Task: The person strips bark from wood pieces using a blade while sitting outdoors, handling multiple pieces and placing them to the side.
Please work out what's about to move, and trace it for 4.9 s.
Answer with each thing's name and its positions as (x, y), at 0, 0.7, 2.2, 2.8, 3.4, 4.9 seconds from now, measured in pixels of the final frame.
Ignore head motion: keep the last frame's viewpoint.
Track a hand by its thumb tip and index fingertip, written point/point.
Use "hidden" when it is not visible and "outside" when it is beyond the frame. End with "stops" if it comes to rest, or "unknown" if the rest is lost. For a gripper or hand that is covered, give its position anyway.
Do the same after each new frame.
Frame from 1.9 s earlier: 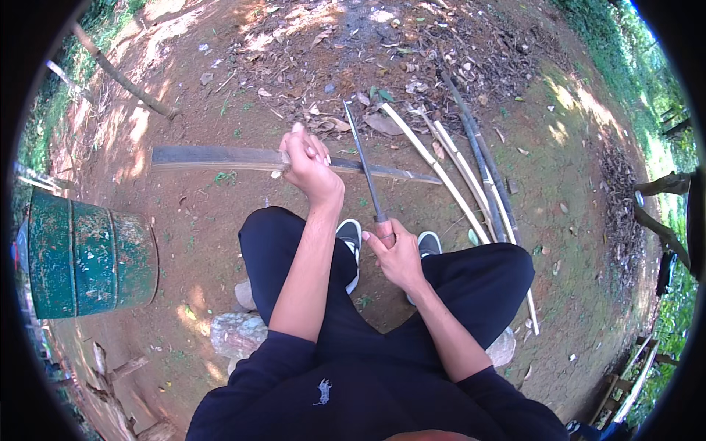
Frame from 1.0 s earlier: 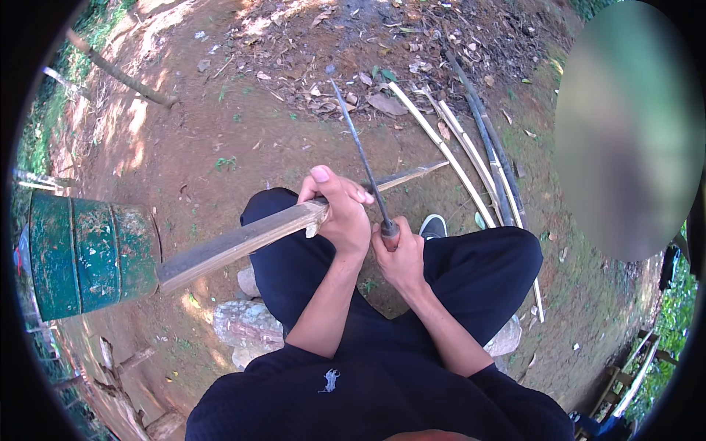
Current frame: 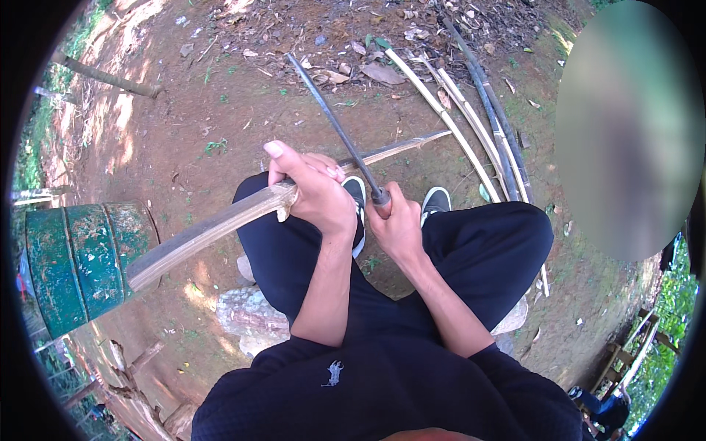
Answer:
long flat bamboo strip with dark skin: (344, 166) (343, 177) (392, 167) (396, 155) (402, 157) (415, 171)
machete with reddish wooden handle: (339, 129) (422, 141) (429, 95) (384, 142) (428, 92) (481, 83)
left hand: (272, 148)/(307, 173) (272, 154)/(305, 180) (387, 164)/(396, 176) (382, 160)/(404, 172) (390, 163)/(405, 186) (380, 200)/(388, 226)
right hand: (372, 202)/(385, 201) (419, 194)/(427, 194) (452, 167)/(463, 166) (435, 188)/(439, 179) (470, 141)/(471, 137) (504, 130)/(506, 131)

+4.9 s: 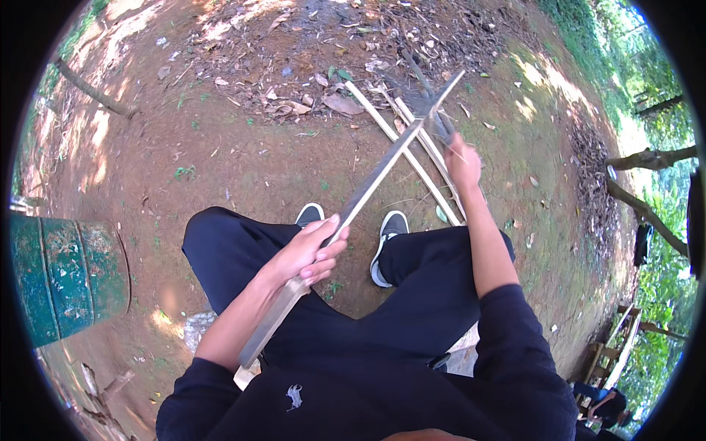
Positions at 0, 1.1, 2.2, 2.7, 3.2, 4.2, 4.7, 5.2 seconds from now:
long flat bamboo strip with dark skin: (365, 190) (332, 182) (354, 156) (359, 146) (359, 154) (359, 159) (362, 156) (357, 151)
machete with reddish wooden handle: (432, 108) (424, 142) (319, 171) (336, 160) (381, 98) (349, 132) (345, 129) (331, 150)
left hand: (334, 217)/(342, 241) (294, 234)/(310, 256) (331, 165)/(366, 192) (329, 163)/(365, 189) (329, 161)/(369, 184) (369, 189)/(363, 191) (365, 195)/(359, 193) (363, 196)/(357, 192)
right hand: (455, 150)/(457, 151) (428, 175)/(435, 173) (378, 170)/(390, 173) (396, 167)/(396, 161) (419, 145)/(423, 143) (405, 164)/(408, 158) (403, 160)/(407, 155) (404, 158)/(406, 153)

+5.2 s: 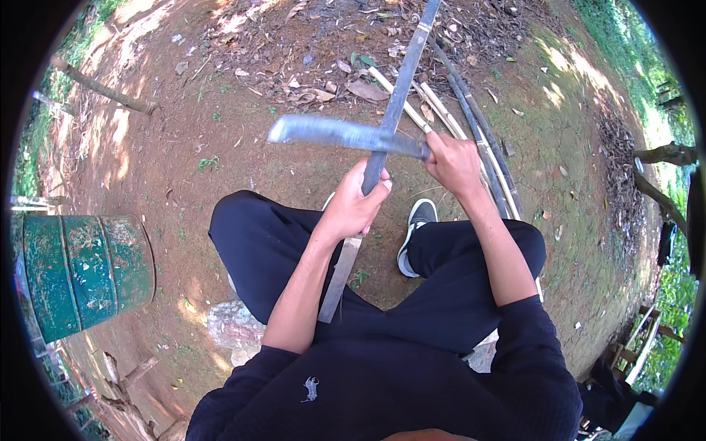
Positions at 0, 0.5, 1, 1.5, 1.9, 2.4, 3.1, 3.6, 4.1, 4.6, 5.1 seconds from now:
long flat bamboo strip with dark skin: (384, 138) (389, 147) (399, 137) (390, 142) (381, 148) (379, 137) (377, 136) (381, 132) (381, 139) (381, 138) (371, 141)
machete with reddish wooden handle: (357, 137) (385, 132) (353, 141) (350, 148) (361, 116) (330, 155) (341, 152) (358, 129) (355, 130) (336, 154) (333, 152)
right hand: (433, 145)/(436, 140) (457, 136)/(461, 132) (425, 160)/(431, 155) (420, 166)/(423, 156) (433, 145)/(438, 138) (407, 161)/(410, 156) (422, 156)/(425, 153) (426, 149)/(430, 147) (430, 134)/(435, 134) (414, 164)/(418, 158) (413, 163)/(416, 156)

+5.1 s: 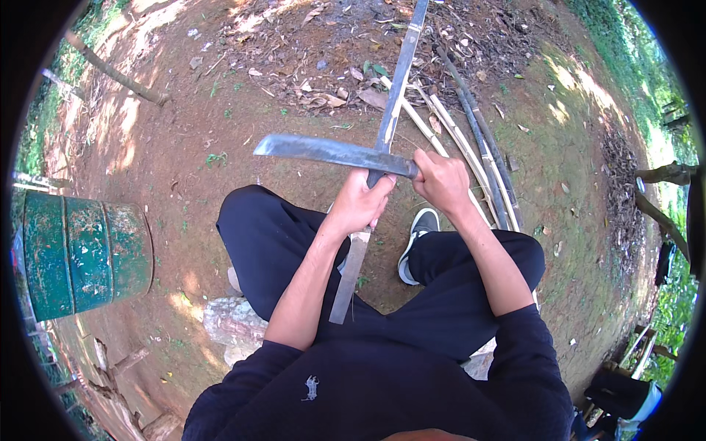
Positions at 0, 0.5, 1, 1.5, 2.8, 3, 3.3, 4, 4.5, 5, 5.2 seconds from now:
long flat bamboo strip with dark skin: (383, 146) (392, 147) (388, 134) (398, 149) (393, 142) (393, 135) (387, 139) (389, 141) (402, 143) (390, 142) (394, 140)
machete with reddish wooden handle: (344, 154) (388, 98) (356, 145) (368, 138) (353, 157) (360, 144) (351, 149) (347, 157) (403, 99) (356, 153) (380, 119)
right hand: (421, 170)/(424, 163) (438, 147)/(442, 147) (431, 153)/(434, 154) (444, 152)/(446, 151) (421, 166)/(423, 157) (427, 162)/(429, 153) (419, 166)/(422, 162) (427, 156)/(429, 156) (453, 143)/(456, 143) (430, 159)/(435, 154) (442, 149)/(444, 147)

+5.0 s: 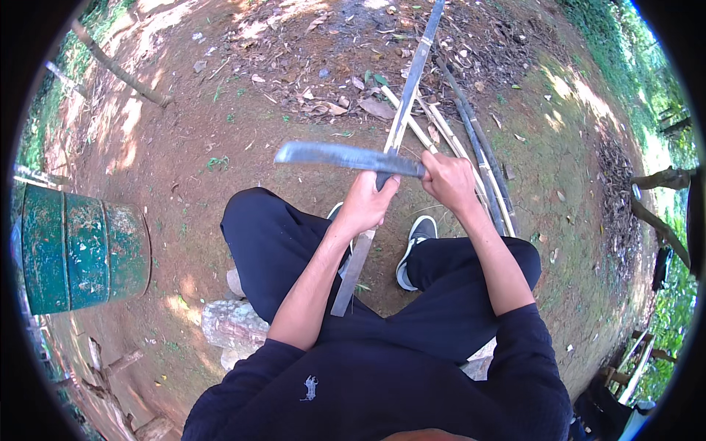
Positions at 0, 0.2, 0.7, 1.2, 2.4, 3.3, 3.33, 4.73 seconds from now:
long flat bamboo strip with dark skin: (392, 148) (395, 146) (410, 153) (410, 148) (413, 150) (407, 151) (406, 156) (403, 149)
machete with reddish wooden handle: (357, 159) (381, 127) (384, 127) (362, 151) (403, 108) (402, 119) (391, 134) (370, 161)
left hand: (400, 179)/(395, 177) (401, 176)/(398, 171) (407, 191)/(403, 187) (408, 190)/(403, 183) (403, 190)/(398, 185) stops
right hand: (429, 165)/(434, 161) (440, 155)/(442, 154) (448, 147)/(450, 147) (434, 168)/(440, 163) (449, 145)/(453, 146) (465, 150)/(468, 148) (457, 156)/(460, 152) (445, 157)/(446, 156)

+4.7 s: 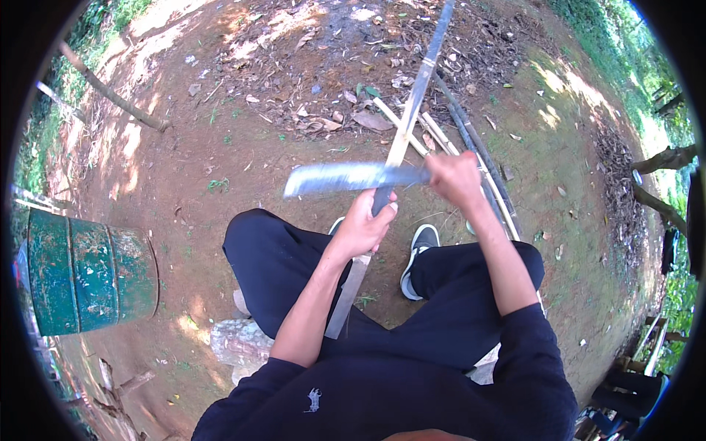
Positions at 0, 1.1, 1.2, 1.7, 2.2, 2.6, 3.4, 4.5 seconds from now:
long flat bamboo strip with dark skin: (394, 162) (413, 172) (423, 179) (416, 186) (388, 156) (380, 163) (391, 176) (386, 174)
machete with reddish wooden handle: (364, 176) (465, 96) (475, 97) (475, 91) (441, 73) (355, 136) (351, 158) (351, 155)
left hand: (396, 208)/(392, 203) (402, 207)/(406, 217) (409, 216)/(412, 227) (416, 154)/(428, 173) (402, 150)/(416, 158) (400, 170)/(406, 167) (411, 197)/(398, 189) (404, 196)/(393, 185)
right hand: (437, 166)/(438, 165) (441, 132)/(443, 142) (444, 134)/(451, 143) (441, 133)/(444, 145) (451, 141)/(464, 147) (420, 168)/(428, 164) (425, 176)/(431, 171) (423, 178)/(431, 176)

